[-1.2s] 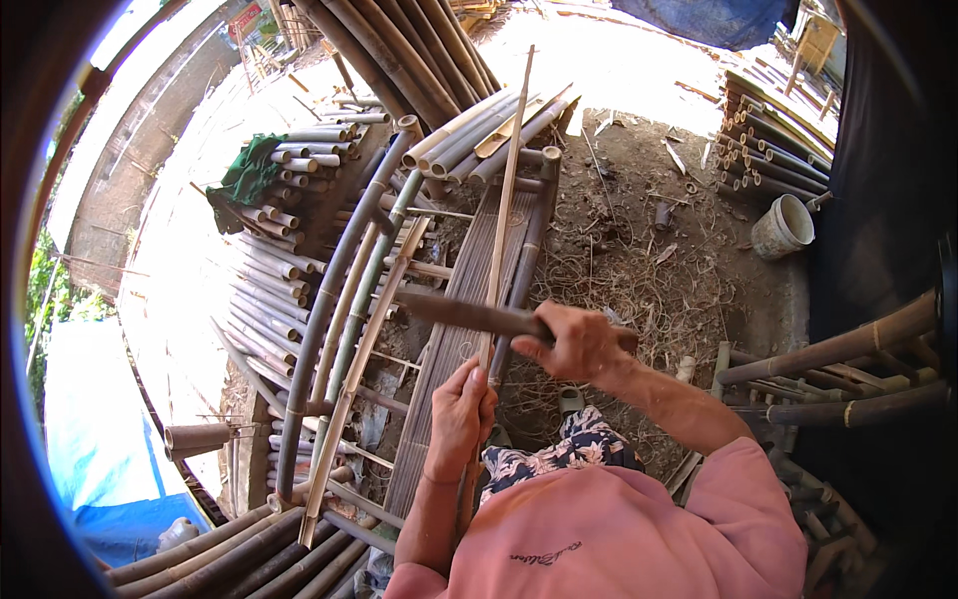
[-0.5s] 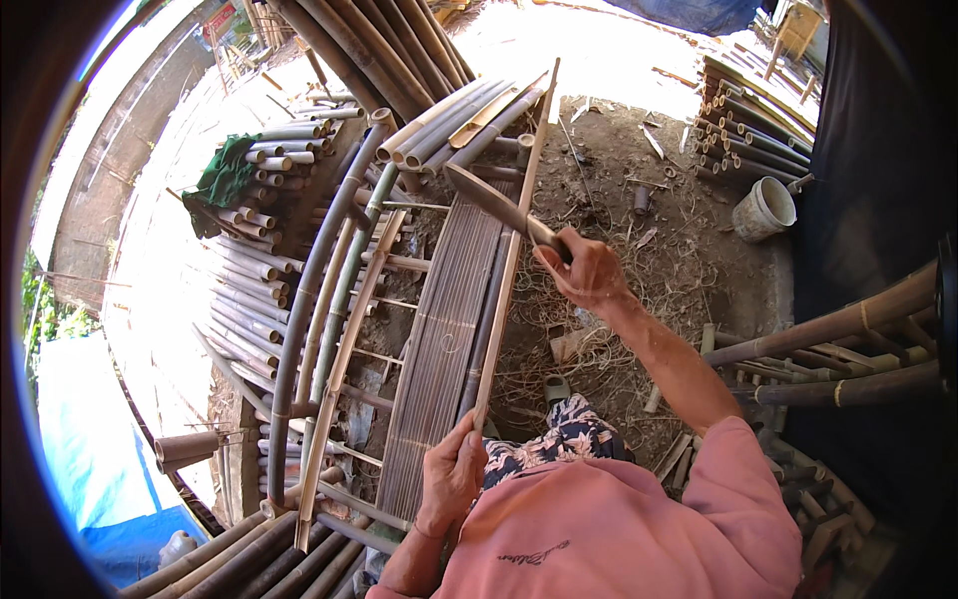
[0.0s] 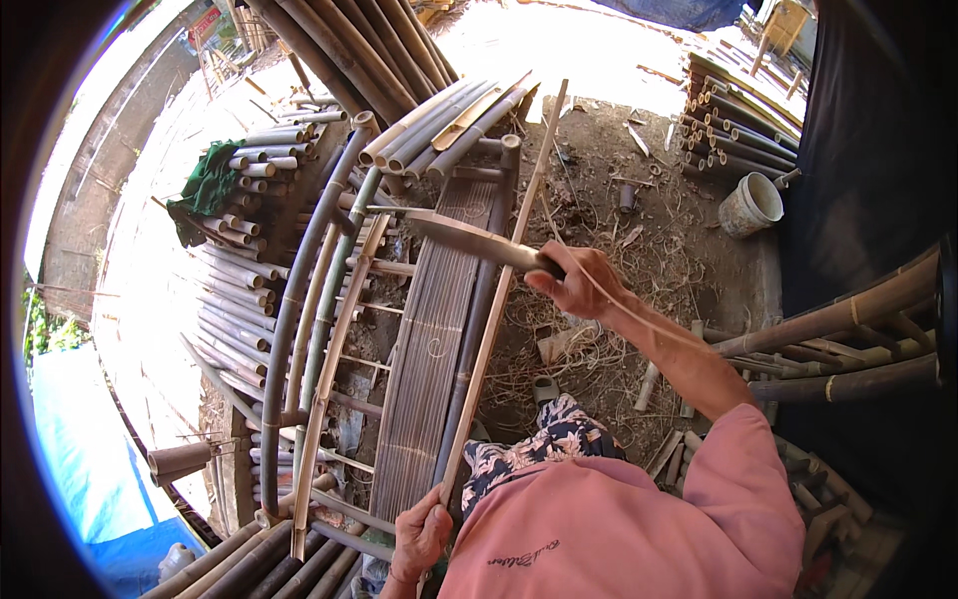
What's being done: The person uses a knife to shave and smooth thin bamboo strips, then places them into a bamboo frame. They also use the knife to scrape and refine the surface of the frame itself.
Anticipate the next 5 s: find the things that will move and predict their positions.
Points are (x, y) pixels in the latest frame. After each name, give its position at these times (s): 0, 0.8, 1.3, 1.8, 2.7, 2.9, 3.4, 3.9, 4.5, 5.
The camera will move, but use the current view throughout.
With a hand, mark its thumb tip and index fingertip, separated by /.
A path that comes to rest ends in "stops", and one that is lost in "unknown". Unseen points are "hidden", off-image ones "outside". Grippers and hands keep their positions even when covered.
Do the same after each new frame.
large knife with wooden handle: (512, 253) (624, 131) (476, 328) (535, 244) (625, 152) (699, 112) (475, 343) (531, 250) (582, 186) (691, 170)
long thin bamboo strip: (498, 302) (480, 308) (464, 307) (489, 331) (543, 339) (542, 337) (468, 299) (489, 320) (532, 324) (535, 335)
left hand: (443, 504)/(446, 482) (436, 486)/(454, 466) (443, 375)/(467, 365) (442, 476)/(462, 453) (437, 538)/(460, 519) (426, 554)/(451, 539) (460, 366)/(469, 349) (467, 446)/(474, 424) (453, 527)/(462, 505) (439, 537)/(446, 519)
right hand: (533, 269)/(549, 257) (629, 157)/(635, 185) (482, 346)/(517, 319) (543, 256)/(573, 255) (636, 172)/(653, 185) (695, 124)/(705, 154) (476, 368)/(511, 340) (525, 276)/(557, 272) (588, 205)/(609, 214) (683, 123)/(672, 151)

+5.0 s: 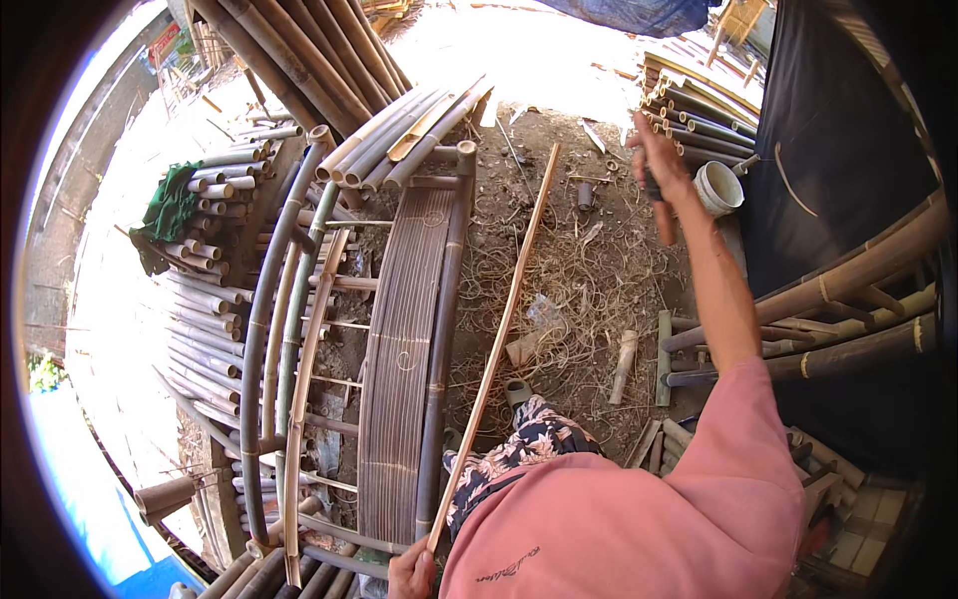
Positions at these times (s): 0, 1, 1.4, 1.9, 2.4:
large knife with wooden handle: (647, 165) (544, 269) (504, 340) (509, 248) (472, 344)
long thin bamboo strip: (498, 341) (464, 332) (358, 426) (471, 330) (450, 310)
left hand: (428, 551)/(432, 533) (458, 448)/(453, 448) (424, 361)/(418, 357) (475, 409)/(436, 384) (451, 368)/(451, 352)
right hand: (637, 119)/(626, 147) (533, 296)/(530, 317) (490, 349)/(488, 363) (486, 255)/(491, 270) (471, 363)/(498, 336)

